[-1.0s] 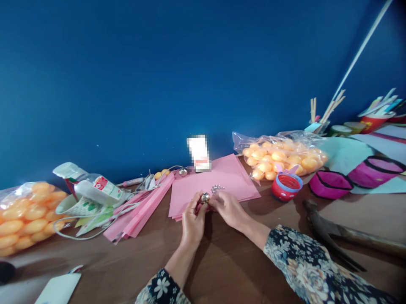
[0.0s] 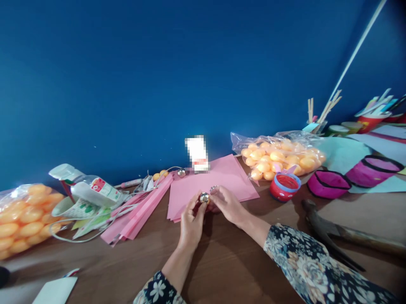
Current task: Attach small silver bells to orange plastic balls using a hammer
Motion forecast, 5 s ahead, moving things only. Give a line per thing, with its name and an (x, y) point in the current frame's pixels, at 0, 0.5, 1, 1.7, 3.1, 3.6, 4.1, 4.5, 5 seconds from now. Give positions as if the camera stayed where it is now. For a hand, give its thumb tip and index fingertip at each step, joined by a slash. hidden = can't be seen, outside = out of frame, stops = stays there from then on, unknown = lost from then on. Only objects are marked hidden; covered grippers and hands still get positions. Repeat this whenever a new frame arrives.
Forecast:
claw hammer with wooden handle: (350, 235) (350, 235) (350, 235) (350, 235) (352, 233) (318, 236) (279, 239) (254, 234) (246, 238)
orange ball with silver bell: (204, 198) (204, 199) (205, 199) (205, 200) (202, 213) (204, 202) (205, 204) (207, 205) (208, 206)
left hand: (205, 203)/(200, 192) (202, 201)/(200, 191) (202, 201)/(202, 191) (202, 199)/(202, 192) (202, 202)/(205, 207) (200, 201)/(199, 191) (205, 204)/(205, 194) (215, 210)/(207, 194) (214, 209)/(209, 198)
right hand: (209, 194)/(211, 195) (207, 204)/(207, 196) (206, 205)/(205, 196) (211, 202)/(210, 193) (394, 251)/(352, 224) unknown

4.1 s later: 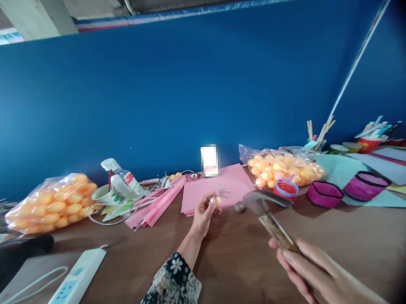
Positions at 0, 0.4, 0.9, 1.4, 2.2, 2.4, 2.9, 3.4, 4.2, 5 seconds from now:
claw hammer with wooden handle: (280, 236) (258, 227) (251, 229) (255, 224) (252, 225) stops
left hand: (217, 200)/(216, 193) (224, 206)/(217, 193) (224, 205)/(220, 197) (218, 201)/(215, 190) (217, 201)/(213, 188) (218, 201)/(214, 189) (220, 203)/(215, 191) (219, 202)/(215, 190) (217, 201)/(212, 197) (215, 200)/(215, 194)
right hand: (288, 250)/(278, 249) (253, 229)/(248, 232) (246, 229)/(242, 233) (248, 222)/(242, 224) (245, 222)/(243, 226) (245, 223)/(243, 227) (244, 221)/(242, 227) (244, 223)/(243, 230) (245, 222)/(242, 228) (244, 220)/(241, 224)

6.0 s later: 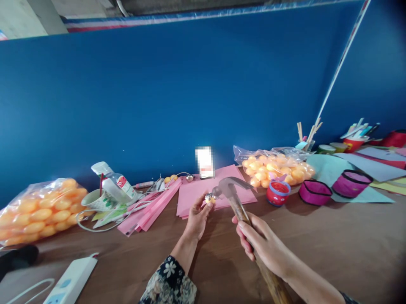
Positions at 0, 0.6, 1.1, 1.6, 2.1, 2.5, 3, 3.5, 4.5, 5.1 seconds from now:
right hand: (238, 220)/(235, 222) (237, 222)/(238, 230) (238, 223)/(241, 234) (239, 222)/(241, 233) (240, 222)/(241, 233) stops

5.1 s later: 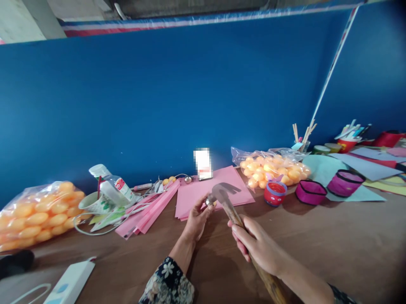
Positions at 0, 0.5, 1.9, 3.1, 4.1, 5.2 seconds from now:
claw hammer with wooden handle: (240, 226) (240, 226) (242, 229) (251, 238) (244, 228) (246, 224)
left hand: (213, 206)/(209, 192) (214, 207)/(211, 195) (217, 208)/(214, 200) (198, 198)/(201, 190) (204, 200)/(209, 203) (202, 199)/(206, 199)
right hand: (233, 223)/(236, 233) (233, 225)/(234, 234) (236, 227)/(235, 236) (247, 238)/(242, 243) (237, 228)/(236, 238) (238, 220)/(237, 230)

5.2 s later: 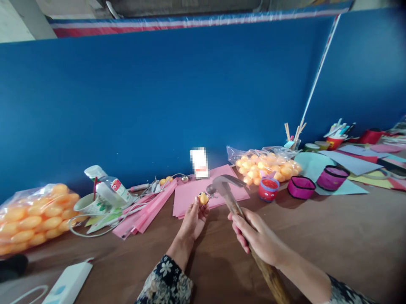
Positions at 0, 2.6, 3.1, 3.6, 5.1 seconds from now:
claw hammer with wooden handle: (240, 218) (326, 225) (318, 222) stops
left hand: (199, 198)/(203, 198) (197, 198)/(200, 199) (198, 198)/(200, 198) (201, 199)/(199, 191) (206, 203)/(202, 193)
right hand: (233, 215)/(232, 225) (330, 227)/(323, 220) (263, 223)/(256, 215) (208, 198)/(204, 191) (210, 195)/(207, 194)

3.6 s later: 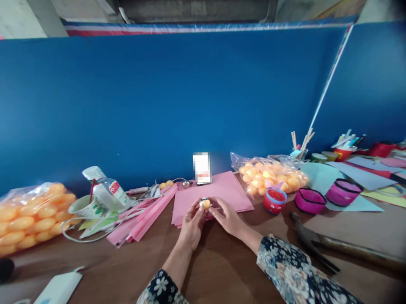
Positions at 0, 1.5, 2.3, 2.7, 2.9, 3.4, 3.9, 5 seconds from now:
right hand: (210, 206)/(206, 199) (213, 203)/(209, 202) (222, 199)/(220, 202) (225, 195)/(223, 196) (222, 196)/(221, 198) (219, 200)/(216, 199) (217, 203)/(215, 203) (214, 205)/(212, 207)

